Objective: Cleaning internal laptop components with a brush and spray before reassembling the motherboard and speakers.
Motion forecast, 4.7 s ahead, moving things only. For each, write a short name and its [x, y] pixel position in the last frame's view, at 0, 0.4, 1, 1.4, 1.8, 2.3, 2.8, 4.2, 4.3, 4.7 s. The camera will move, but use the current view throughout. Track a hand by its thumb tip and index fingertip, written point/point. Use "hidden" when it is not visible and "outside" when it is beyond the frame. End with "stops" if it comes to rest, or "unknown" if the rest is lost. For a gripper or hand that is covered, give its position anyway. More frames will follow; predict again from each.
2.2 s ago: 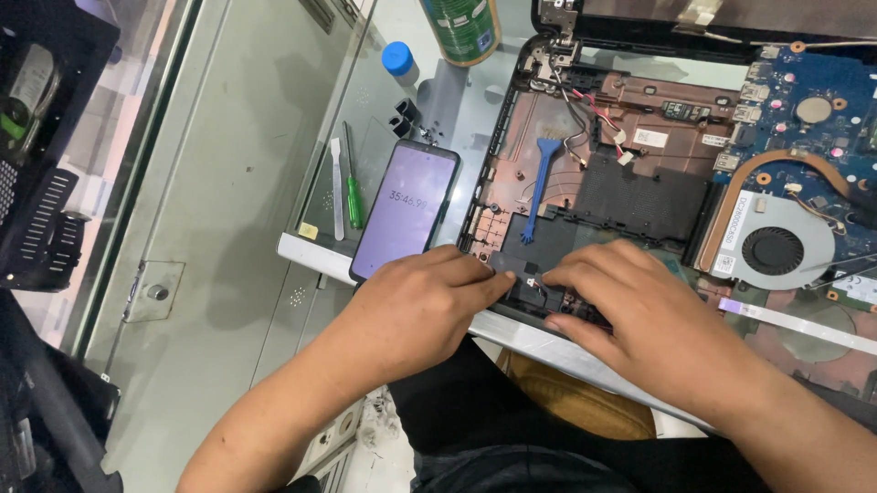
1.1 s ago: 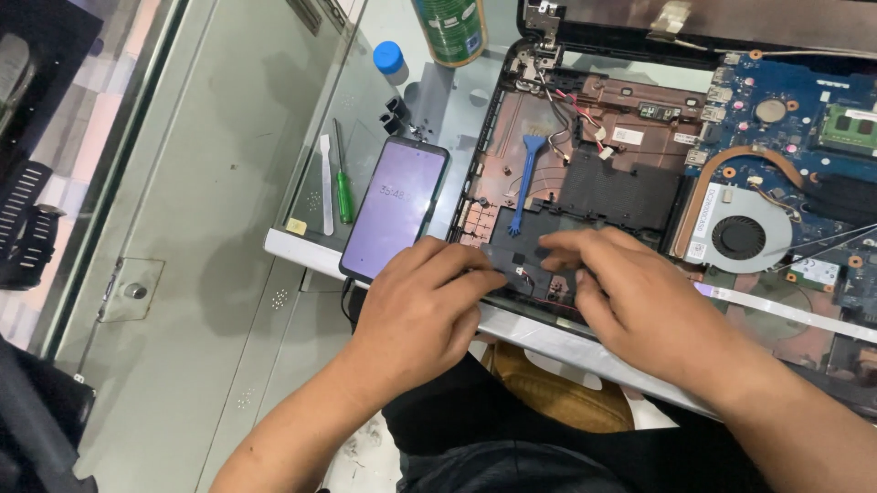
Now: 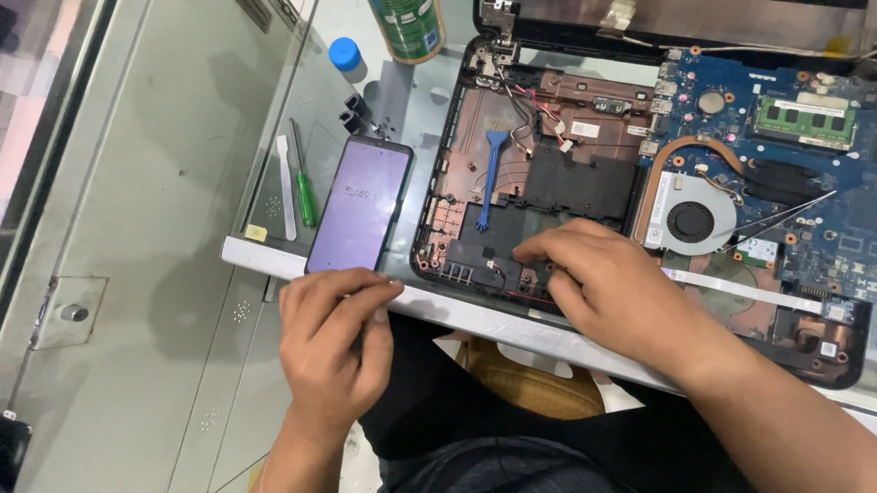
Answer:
small blue brush: [491, 175] [491, 175] [509, 139] [454, 155] [308, 126] [300, 136] [296, 161] stops
blue motherboard with fan: [774, 178] [774, 178] [774, 178] [774, 178] [774, 178] [774, 178] [774, 178] [774, 178] [774, 178] [754, 175]
left hand: [376, 302]/[396, 291] [446, 369]/[458, 359] [478, 203]/[485, 165] [451, 190]/[452, 154] [291, 175]/[295, 163] [304, 180]/[299, 167] [380, 231]/[369, 235] [545, 270]/[543, 275] [536, 269]/[533, 276] [483, 279]/[484, 289]
right hand: [559, 271]/[517, 255] [733, 282]/[687, 250] [828, 460]/[806, 433] [833, 362]/[813, 327] [783, 348]/[759, 325] unknown

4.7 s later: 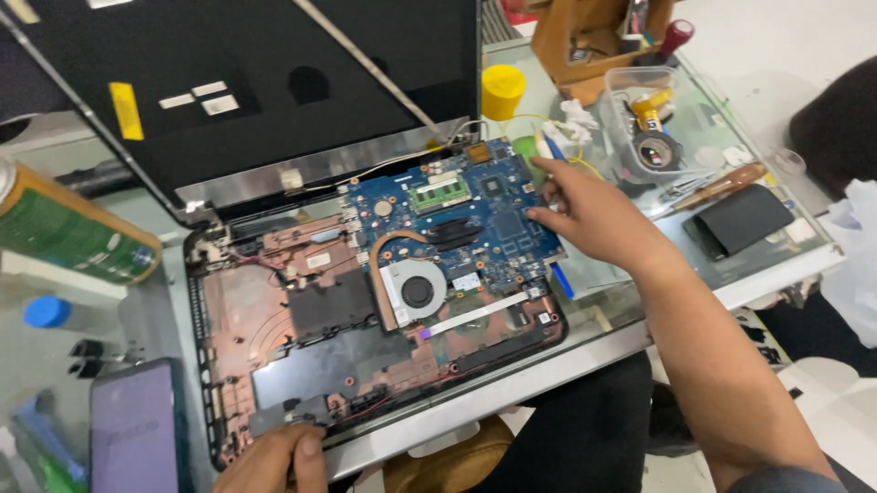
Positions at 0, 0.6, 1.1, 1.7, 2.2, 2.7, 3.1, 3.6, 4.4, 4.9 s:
blue motherboard with fan: [455, 230] [482, 230] [322, 249] [224, 336] [277, 315] [271, 307] [157, 422] [340, 445] [332, 338] [285, 375]
left hand: [310, 425]/[325, 428] [307, 436]/[327, 444] [235, 478]/[286, 434] [249, 446]/[246, 446] [251, 446]/[242, 410] [248, 408]/[174, 374] outside outside [258, 374]/[268, 388] [183, 419]/[190, 440]
right hand: [531, 215]/[528, 159] [563, 202]/[562, 168] [447, 245]/[447, 183] [347, 313]/[332, 253] [371, 311]/[358, 243] [374, 310]/[361, 240] [360, 258]/[346, 244] [365, 296]/[310, 294] [440, 166]/[348, 190] [434, 401]/[334, 315]

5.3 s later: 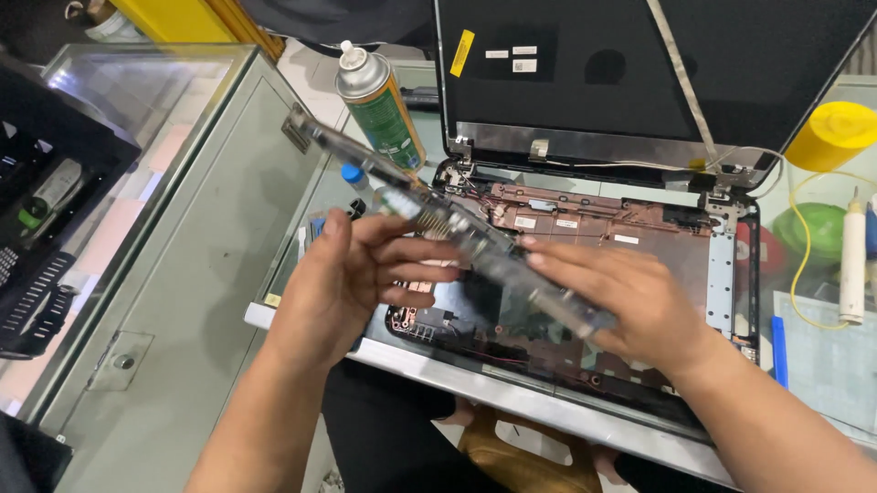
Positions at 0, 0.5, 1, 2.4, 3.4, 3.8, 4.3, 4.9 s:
blue motherboard with fan: [452, 222] [534, 186] [527, 235] [522, 270] [515, 282] [522, 279] [520, 285] [512, 283]
left hand: [335, 214]/[421, 227] [387, 207]/[404, 191] [406, 241]/[421, 242] [410, 267]/[412, 237] [411, 263]/[419, 253] [380, 311]/[392, 300] [380, 321]/[399, 311] [371, 342]/[404, 329]
right hand: [549, 309]/[540, 264] [626, 233]/[617, 204] [634, 220]/[651, 253] [605, 292]/[655, 338] [595, 304]/[643, 345] [622, 284]/[653, 337] [614, 302]/[662, 337] [607, 305]/[659, 338]

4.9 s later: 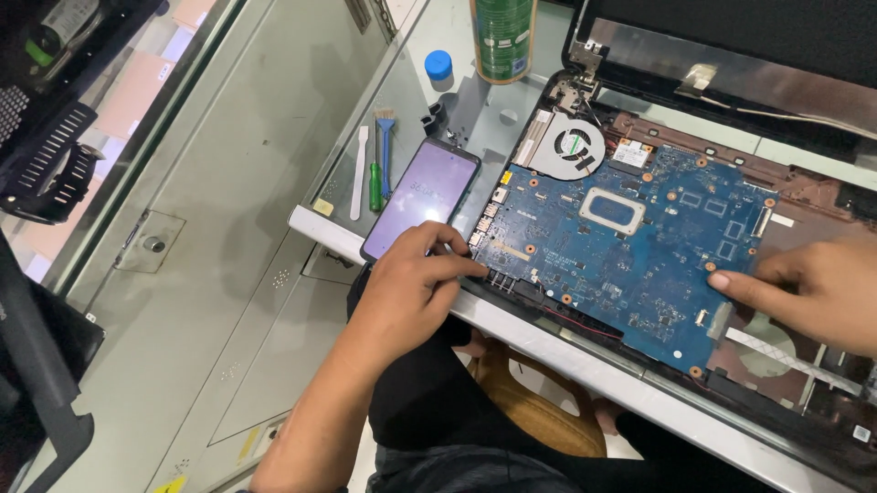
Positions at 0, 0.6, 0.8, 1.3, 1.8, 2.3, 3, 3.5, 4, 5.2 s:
white ribbon cable with purple tab: [788, 359] [788, 359] [788, 359] [788, 359] [788, 359] [788, 359] [788, 359] [788, 359] [788, 359] [760, 351]
left hand: [444, 277]/[486, 270] [454, 286]/[488, 279] [449, 283]/[486, 280] [548, 322]/[591, 318] [571, 315]/[611, 311] [654, 420]/[696, 400] [684, 439]/[705, 381] [725, 432]/[729, 406] [704, 386]/[710, 363] [683, 387]/[709, 365]
right hand: [715, 284]/[769, 334] [711, 287]/[761, 331] [710, 291]/[762, 334] [701, 295]/[791, 333] [709, 302]/[791, 330] [721, 277]/[797, 319] [728, 282]/[797, 320] [723, 283]/[802, 324] [721, 283]/[791, 312] [762, 365]/[745, 326]

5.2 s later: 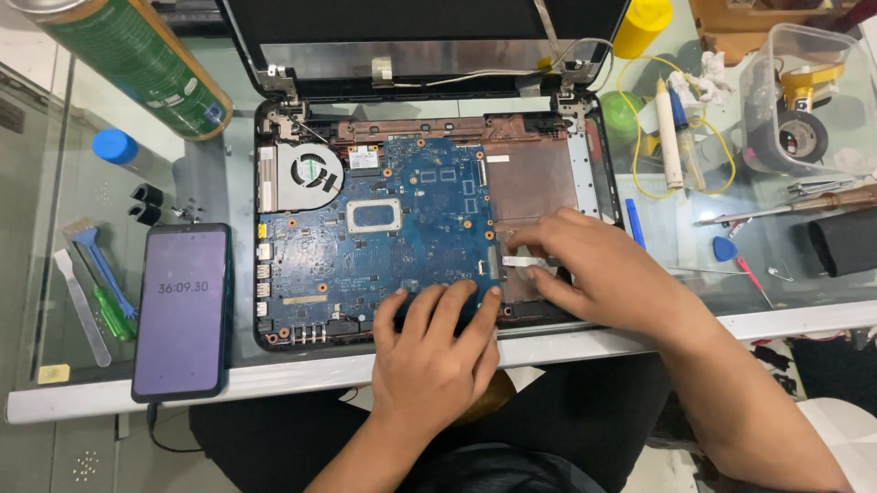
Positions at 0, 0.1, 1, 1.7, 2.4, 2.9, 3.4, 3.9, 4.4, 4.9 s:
blue motherboard with fan: [380, 236] [380, 235] [380, 235] [385, 234] [398, 224] [398, 227] [396, 232] [393, 239] [402, 228] [404, 229]
white ribbon cable with purple tab: [528, 262] [523, 261] [520, 266] [518, 266] [520, 270] [545, 247] [547, 236] [555, 253] stops
left hand: [488, 326]/[494, 298] [492, 326]/[497, 300] [490, 327]/[491, 297] [500, 318]/[510, 302] [490, 302]/[513, 306] [484, 326]/[508, 310] [486, 344]/[501, 300] [333, 322]/[339, 290] [287, 300]/[279, 273] [274, 318]/[255, 284]
right hand: [533, 272]/[510, 248] [521, 270]/[512, 257] [527, 269]/[513, 265] [530, 263]/[518, 265] [530, 268]/[515, 269] [544, 250]/[560, 251] [540, 240]/[549, 235] [519, 178]/[505, 144] [515, 217]/[511, 204] [523, 219]/[522, 205]

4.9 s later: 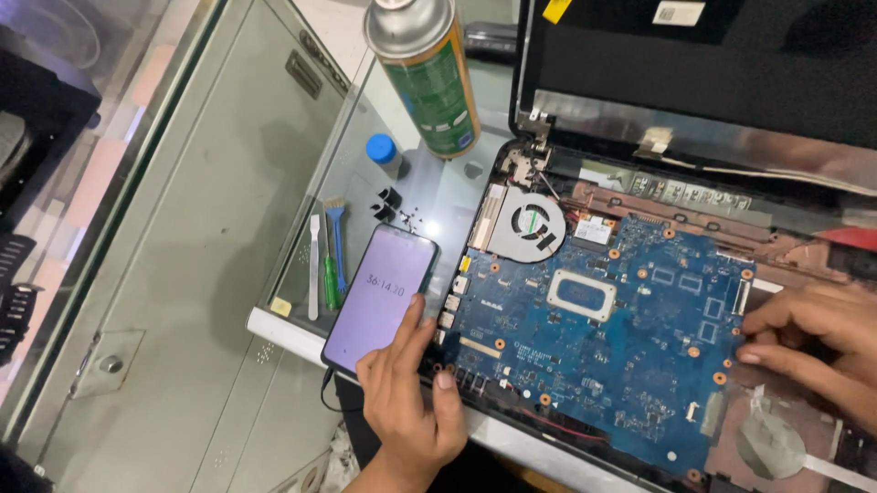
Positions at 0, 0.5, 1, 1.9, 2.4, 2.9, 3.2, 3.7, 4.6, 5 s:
blue motherboard with fan: [596, 325] [602, 320] [597, 328] [612, 329] [609, 331] [612, 333] [602, 327] [593, 325] [600, 329] [600, 332]
left hand: [442, 374]/[434, 325] [427, 389]/[416, 336] [467, 386]/[484, 371] outside/[704, 456] [694, 472]/[721, 463] [691, 480]/[707, 460] [685, 486]/[684, 454] [677, 382]/[684, 322] [509, 256]/[564, 205] [535, 239]/[583, 212]
right hand: [744, 352]/[748, 333] [750, 339]/[751, 304] [741, 353]/[743, 321] [729, 359]/[736, 346] [723, 358]/[734, 347] [717, 363]/[737, 350] [724, 364]/[741, 349] [732, 349]/[717, 325] [721, 350]/[691, 299] [724, 350]/[693, 298]

